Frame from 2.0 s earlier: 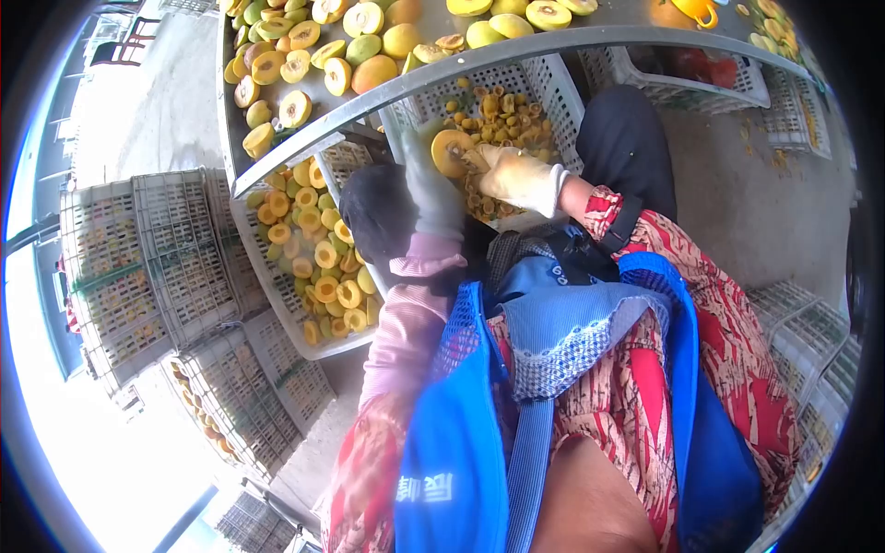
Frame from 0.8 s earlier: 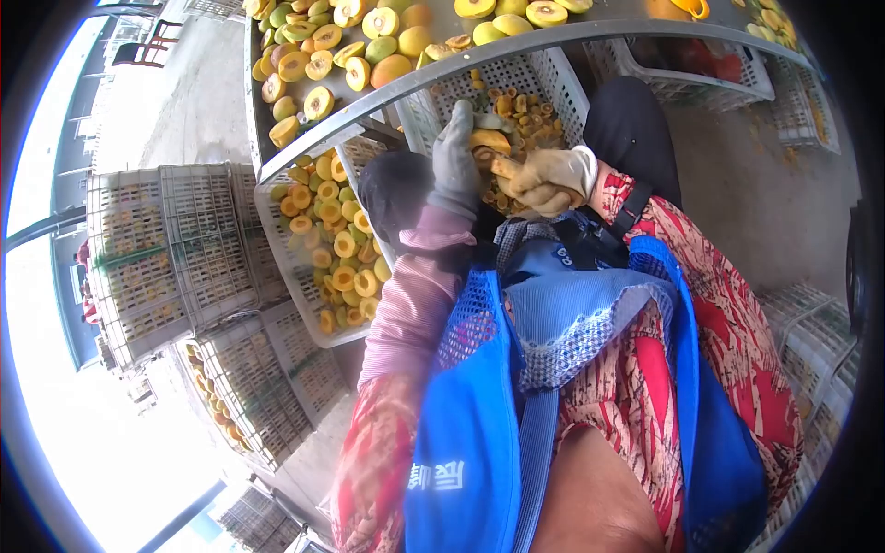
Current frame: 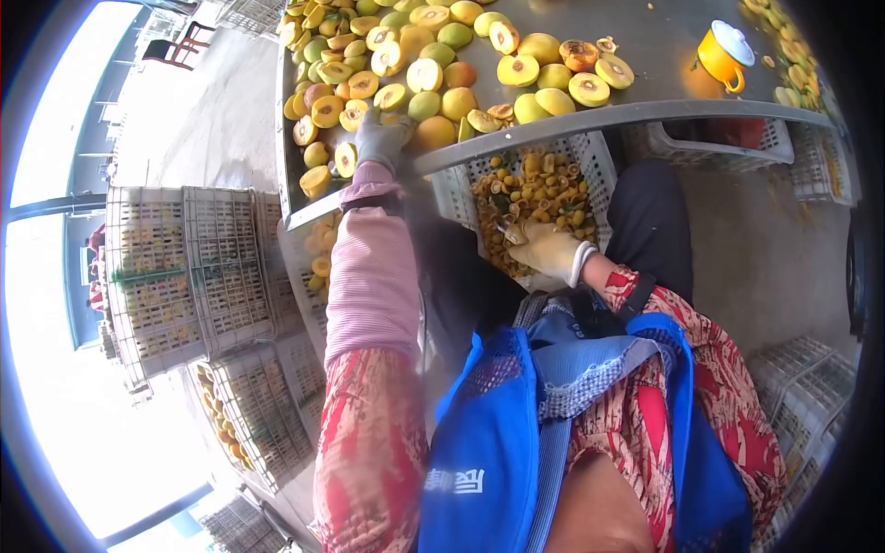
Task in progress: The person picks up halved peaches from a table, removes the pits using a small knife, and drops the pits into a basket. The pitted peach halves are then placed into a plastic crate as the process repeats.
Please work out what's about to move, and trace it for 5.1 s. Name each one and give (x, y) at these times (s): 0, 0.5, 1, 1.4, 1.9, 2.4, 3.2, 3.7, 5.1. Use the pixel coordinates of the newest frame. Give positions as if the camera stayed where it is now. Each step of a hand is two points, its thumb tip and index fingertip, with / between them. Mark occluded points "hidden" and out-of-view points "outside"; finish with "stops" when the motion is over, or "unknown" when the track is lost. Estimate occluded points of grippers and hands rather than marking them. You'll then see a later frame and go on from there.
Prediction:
small pitting knife: (510, 232) (521, 172) (497, 220) (501, 226) (507, 230) (512, 240) (520, 244) (539, 221) (500, 216)
yellow peach half: (389, 124) (491, 195) (481, 215) (488, 216) (496, 215) (504, 229) (512, 229) (448, 222) hidden
large orange peach half: (434, 134) (434, 134) (434, 134) (434, 134) (434, 134) (434, 134) (434, 134) (434, 134) (481, 205)
left hand: (411, 118)/(385, 110) (457, 189)/(480, 166) (452, 199)/(472, 186) (464, 197)/(478, 190) (460, 194)/(488, 190) (470, 194)/(505, 209) (482, 192)/(506, 203) (425, 189)/(433, 184) (458, 197)/(470, 185)
right hand: (516, 250)/(523, 237) (502, 189)/(493, 186) (504, 238)/(512, 225) (511, 241)/(514, 231) (507, 246)/(508, 240) (515, 259)/(527, 267) (527, 265)/(540, 261) (539, 241)/(544, 245) (500, 243)/(506, 225)

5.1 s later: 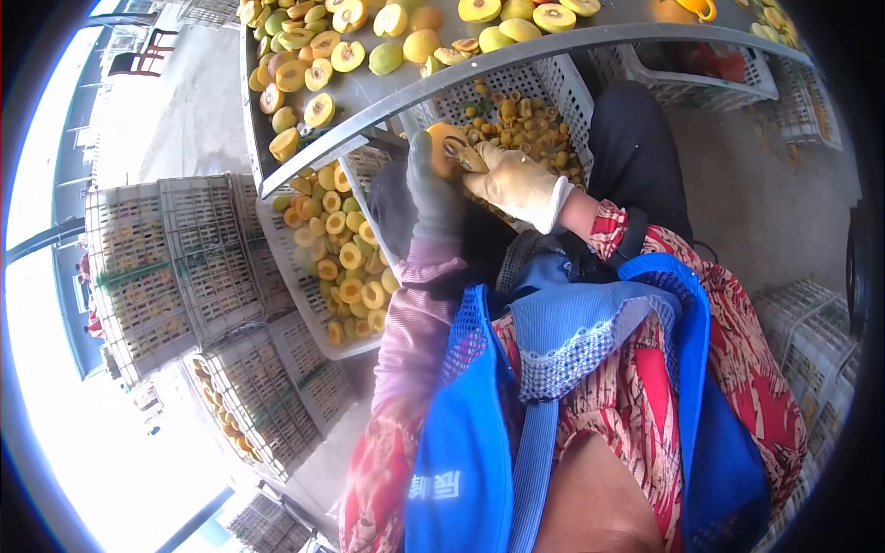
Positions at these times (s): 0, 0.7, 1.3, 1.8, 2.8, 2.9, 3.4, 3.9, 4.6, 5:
small pitting knife: (467, 158) (478, 175) (483, 173) (497, 173) (492, 167) (492, 166) (490, 174) (507, 166) (479, 131) (456, 104)
large orange peach half: (445, 148) (461, 157) (473, 156) (483, 153) (481, 148) (480, 144) (480, 154) (405, 161) hidden hidden
yellow peach half: (319, 111) (319, 111) (319, 111) (319, 111) (319, 111) (319, 111) (319, 111) (319, 111) (318, 106) (409, 120)
left hand: (419, 142)/(433, 130) (424, 135)/(449, 133) (459, 135)/(456, 127) (457, 123)/(472, 121) (450, 121)/(483, 122) (453, 130)/(471, 121) (444, 136)/(477, 130) (379, 150)/(372, 135) (333, 106)/(302, 100) (410, 114)/(397, 96)
right hand: (469, 185)/(476, 167) (478, 196)/(481, 184) (498, 194)/(512, 198) (506, 191)/(519, 191) (502, 193)/(508, 197) (497, 194)/(511, 194) (499, 190)/(506, 199) (509, 178)/(515, 188) (513, 223)/(512, 214) (456, 132)/(449, 130)

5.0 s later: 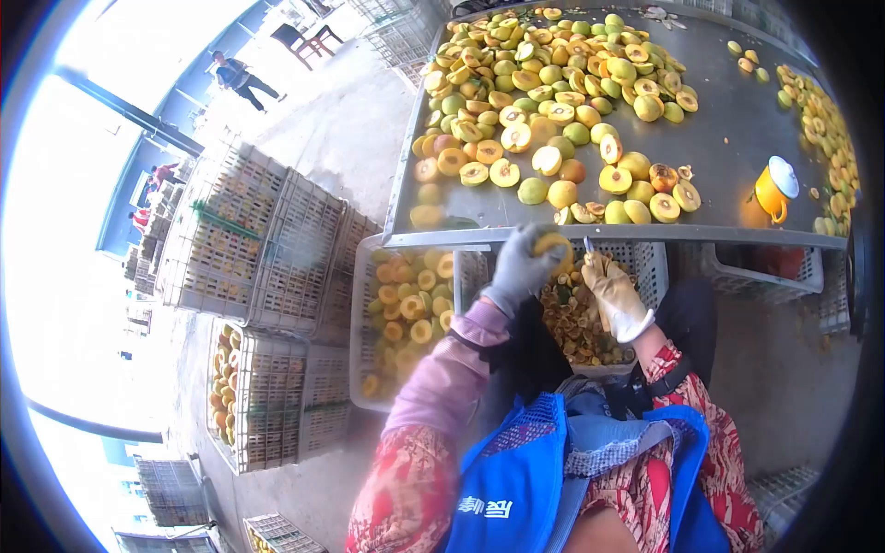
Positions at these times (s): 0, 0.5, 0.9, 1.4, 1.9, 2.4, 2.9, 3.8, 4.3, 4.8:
small pitting knife: (590, 254) (579, 292) (577, 302) (577, 309) (583, 311) (583, 315) (580, 306) (586, 322) stops
yellow peach half: (552, 250) (562, 291) (567, 289) (570, 296) (573, 295) (573, 306) (574, 293) (575, 310) (580, 308) (579, 304)
left hand: (558, 247)/(553, 229) (539, 262)/(566, 267) (546, 264)/(569, 266) (554, 265)/(574, 272) (563, 270)/(573, 272) (567, 272)/(583, 282) (564, 270)/(576, 273) (577, 281)/(581, 290) (579, 282)/(582, 279) (571, 275)/(583, 282)
right hand: (584, 274)/(578, 270) (575, 310)/(576, 306) (573, 321)/(577, 313) (575, 313)/(578, 321) (577, 326)/(582, 332) (579, 325)/(587, 328) (574, 325)/(582, 332) (580, 335)/(592, 324) (576, 341)/(582, 349) (572, 337)/(578, 344)

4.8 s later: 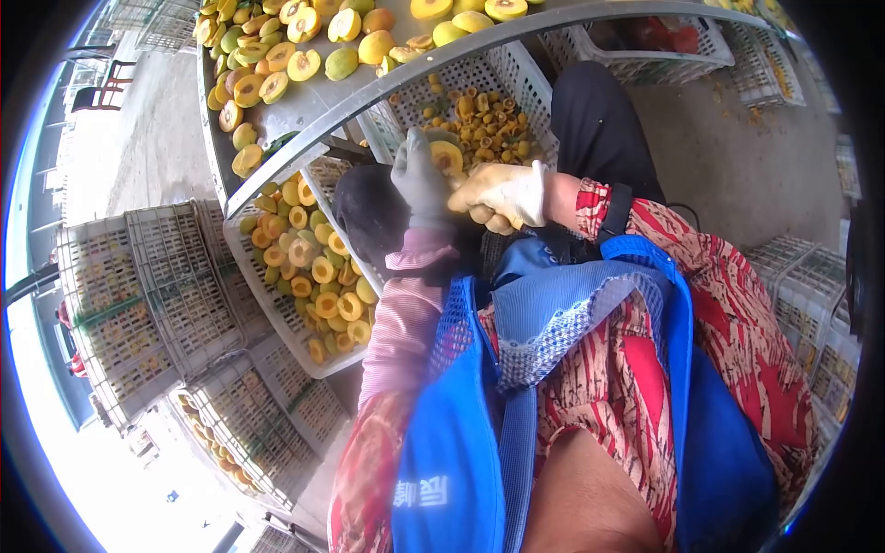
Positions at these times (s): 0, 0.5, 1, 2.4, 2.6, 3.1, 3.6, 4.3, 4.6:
small pitting knife: (456, 181) (458, 175) (461, 168) (483, 136) (478, 135) (490, 118) (460, 62) (454, 128) (439, 159)
yellow peach half: (444, 159) (452, 158) (451, 148) (291, 198) hidden hidden hidden hidden hidden
yellow peach half: (431, 6) (431, 6) (431, 6) (431, 6) (431, 6) outside (426, 72) (437, 139) (413, 139)
left hand: (412, 131)/(436, 131) (429, 136)/(437, 132) (416, 120)/(441, 120) (275, 187)/(268, 178) (266, 189)/(247, 189) (450, 4)/outside (412, 69)/(418, 62) (415, 129)/(424, 114) (380, 126)/(396, 108)
right hand: (456, 202)/(468, 207) (485, 183)/(485, 172) (460, 195)/(475, 199) (483, 157)/(490, 158) (474, 146)/(477, 162) (482, 128)/(488, 142) (450, 80)/(440, 72) (452, 146)/(447, 138) (450, 180)/(450, 172)

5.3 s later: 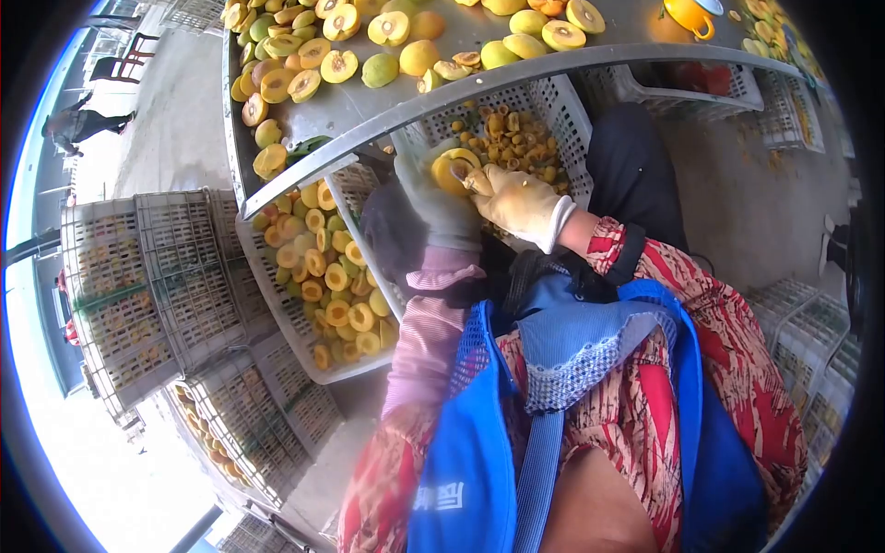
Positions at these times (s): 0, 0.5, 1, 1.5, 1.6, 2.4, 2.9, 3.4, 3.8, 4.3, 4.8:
small pitting knife: (472, 178) (475, 177) (484, 178) (505, 200) (506, 196) (499, 202) (498, 191) (503, 188) (486, 170) (487, 185) (511, 159)
yellow peach half: (455, 170) (460, 170) (463, 175) (484, 192) (483, 189) (486, 184) (482, 181) (491, 171) (468, 167) (466, 176) (323, 223)
left hand: (400, 160)/(430, 136) (454, 154)/(454, 148) (412, 157)/(452, 148) (445, 146)/(482, 154) (453, 147)/(480, 153) (475, 165)/(478, 157) (461, 152)/(478, 152) (471, 147)/(488, 144) (443, 153)/(462, 143) (456, 162)/(458, 152) (327, 198)/(315, 190)
right hand: (476, 197)/(483, 186) (478, 186)/(488, 188) (488, 189)/(500, 177) (512, 215)/(504, 199) (516, 214)/(507, 199) (497, 228)/(507, 231) (506, 214)/(505, 206) (504, 212)/(509, 215) (494, 177)/(497, 171) (502, 187)/(508, 179) (513, 179)/(519, 168)

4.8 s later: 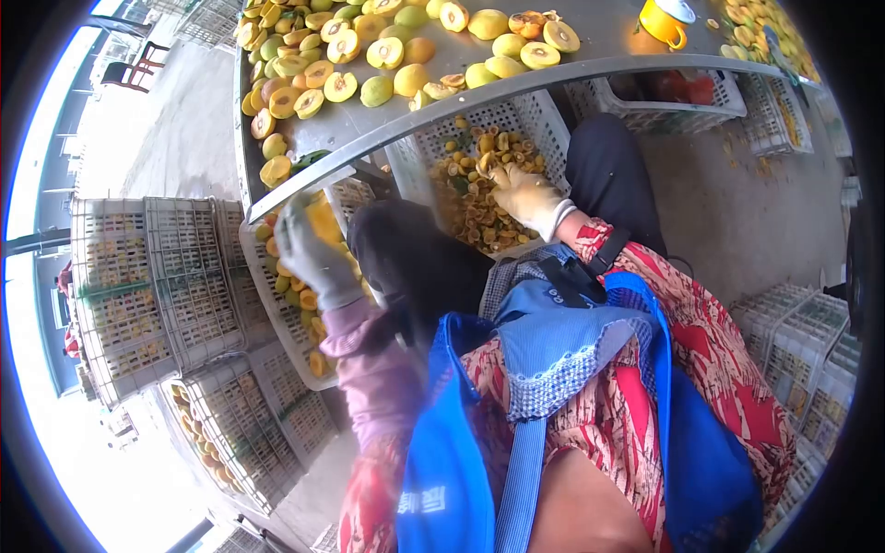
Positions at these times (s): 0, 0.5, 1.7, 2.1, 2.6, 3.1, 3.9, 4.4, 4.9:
small pitting knife: (495, 171) (485, 189) (486, 175) (459, 168) (455, 191) (457, 191) (476, 202) (467, 209) (471, 213)
green-skinned peach half: (376, 91) (376, 91) (375, 85) (415, 150) (436, 179) (436, 183) (462, 191) (454, 194) (464, 195)
left hand: (326, 202)/(315, 194) (459, 175)/(467, 175) (387, 91)/(370, 73) (378, 137)/(410, 127) (402, 162)/(434, 151) (415, 168)/(411, 154) (437, 154)/(467, 168) (421, 165)/(450, 169) (442, 161)/(472, 170)
right hand: (497, 190)/(504, 181) (489, 204)/(495, 186) (493, 189)/(501, 180) (461, 199)/(460, 180) (454, 209)/(466, 193) (455, 204)/(464, 195) (481, 225)/(496, 228) (467, 234)/(476, 240) (475, 235)/(490, 231)

